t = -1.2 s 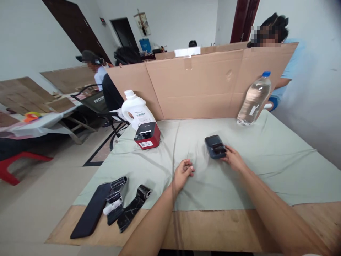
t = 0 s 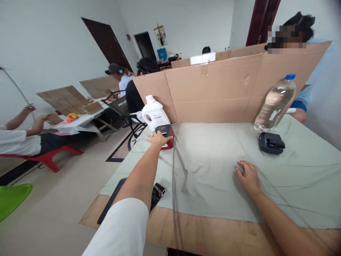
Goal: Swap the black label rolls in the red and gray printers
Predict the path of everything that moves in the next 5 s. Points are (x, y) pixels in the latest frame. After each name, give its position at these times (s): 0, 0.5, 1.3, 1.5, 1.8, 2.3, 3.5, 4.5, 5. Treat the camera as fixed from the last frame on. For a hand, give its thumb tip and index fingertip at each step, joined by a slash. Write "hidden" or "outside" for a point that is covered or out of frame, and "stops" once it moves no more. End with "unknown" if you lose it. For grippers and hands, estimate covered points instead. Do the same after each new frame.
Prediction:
red and black label printer: (165, 137) (180, 141) (215, 170) (214, 170) (215, 173) stops
black label roll: hidden hidden hidden hidden hidden hidden (216, 167) (158, 173) (158, 173)
black label roll: (138, 181) (138, 181) (138, 181) (138, 181) (138, 181) (138, 181) (138, 181) (136, 183) (184, 205)
left hand: (172, 136)/(163, 134) (185, 141)/(177, 140) (201, 166)/(199, 164) (198, 163)/(204, 157) (202, 173)/(201, 160) (202, 178)/(200, 159) (214, 171)/(217, 162) (138, 181)/(143, 174) (178, 207)/(189, 192)
right hand: (238, 168)/(237, 164) (237, 168)/(236, 165) (238, 167)/(235, 165) (232, 175)/(228, 164) (234, 178)/(230, 166) (220, 188)/(219, 186) (236, 179)/(231, 169) stops

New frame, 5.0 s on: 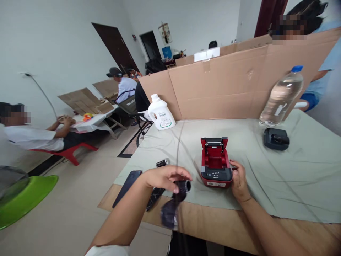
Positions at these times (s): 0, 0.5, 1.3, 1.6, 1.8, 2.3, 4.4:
black label roll: (182, 188) (219, 163) hidden hidden hidden hidden hidden
left hand: (179, 193)/(190, 181) (215, 165)/(218, 160) (207, 165)/(212, 157) (207, 177)/(209, 164) (207, 177)/(208, 164) (206, 177)/(208, 166) (205, 169)/(202, 153)
right hand: (235, 171)/(230, 163) (221, 185)/(224, 168) (219, 181)/(219, 172) (217, 181)/(222, 167) (216, 181)/(224, 165) (216, 181)/(223, 167) (218, 180)/(232, 159)

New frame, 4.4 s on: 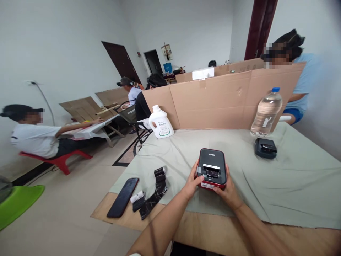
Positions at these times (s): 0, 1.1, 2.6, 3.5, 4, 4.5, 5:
dark gray label printer: (265, 149) (265, 149) (203, 170) (209, 175) (210, 175) (210, 176) (211, 178)
red and black label printer: (212, 169) (165, 141) stops
left hand: (200, 175)/(198, 161) (156, 141)/(158, 141) (200, 168)/(197, 160) (202, 174)/(204, 162) (204, 172)/(204, 163) stops
right hand: (212, 187)/(225, 165) (209, 187)/(209, 174) (203, 186)/(206, 168) (211, 173)/(217, 162) (212, 174)/(217, 162) (217, 171)/(217, 163) (218, 170)/(220, 160)

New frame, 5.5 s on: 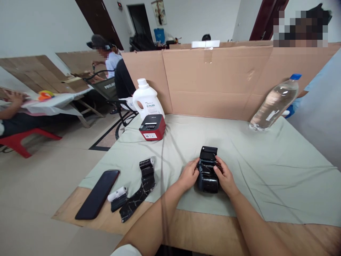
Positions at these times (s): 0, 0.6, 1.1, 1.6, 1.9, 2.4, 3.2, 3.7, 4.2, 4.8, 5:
black label roll: (147, 164) (147, 164) (147, 164) (147, 164) (147, 164) (147, 164) (147, 164) (147, 164) (152, 163) (212, 172) (212, 171)
black label roll: (208, 166) (208, 167) (208, 166) (208, 166) (208, 167) (208, 169) (198, 186) (128, 172) (130, 167) stops
left hand: (196, 170)/(201, 158) (194, 170)/(199, 160) (194, 169)/(200, 161) (194, 170)/(200, 162) (199, 166)/(200, 158) (202, 170)/(204, 162) (201, 187)/(201, 182) (131, 163)/(129, 165) (153, 166)/(157, 158) (212, 175)/(213, 167) (211, 172)/(213, 166)
right hand: (215, 166)/(215, 156) (210, 168)/(209, 164) (208, 171)/(209, 166) (208, 171)/(209, 165) (208, 172)/(208, 166) (210, 172)/(209, 168) (194, 189)/(197, 179) (213, 186)/(212, 184) (222, 172)/(221, 170) stops

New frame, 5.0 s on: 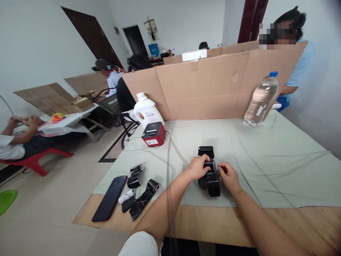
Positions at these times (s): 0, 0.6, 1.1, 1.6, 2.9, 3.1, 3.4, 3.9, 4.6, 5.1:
dark gray label printer: (208, 174) (208, 173) (208, 172) (208, 172) (208, 172) (209, 173) (209, 176) (209, 177) (205, 166) (216, 156)
left hand: (208, 168)/(210, 162) (203, 163)/(203, 155) (201, 166)/(203, 165) (201, 165)/(204, 165) (202, 162)/(201, 156) (205, 166)/(203, 157) (207, 170)/(206, 158) (207, 171)/(207, 160) (201, 160)/(197, 157) (202, 159)/(199, 158)
right hand: (219, 167)/(218, 166) (218, 167)/(216, 165) (218, 168)/(214, 164) (218, 169)/(215, 165) (219, 166)/(218, 161) (217, 167)/(216, 162) (217, 170)/(217, 161) (215, 174)/(215, 161) (212, 176)/(214, 161) (215, 164)/(224, 151)

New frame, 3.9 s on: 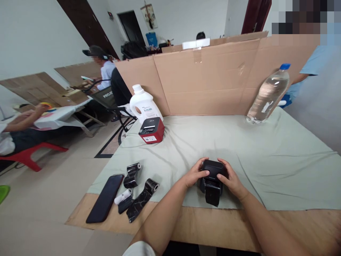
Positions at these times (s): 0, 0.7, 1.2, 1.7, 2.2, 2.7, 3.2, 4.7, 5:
dark gray label printer: (212, 178) (207, 167) (218, 155) (242, 144) (263, 135) stops
red and black label printer: (151, 131) (151, 131) (151, 131) (151, 131) (151, 131) (153, 130) (198, 147) (209, 165) (209, 165)
left hand: (209, 172)/(209, 159) (203, 160)/(198, 156) (204, 159)/(200, 157) (208, 163)/(205, 163) (211, 176)/(209, 172) (161, 131)/(148, 126) (203, 153)/(193, 140) (197, 168)/(194, 152) (196, 170)/(195, 152)
right hand: (218, 174)/(218, 160) (214, 177)/(217, 161) (217, 163)/(226, 149) unknown

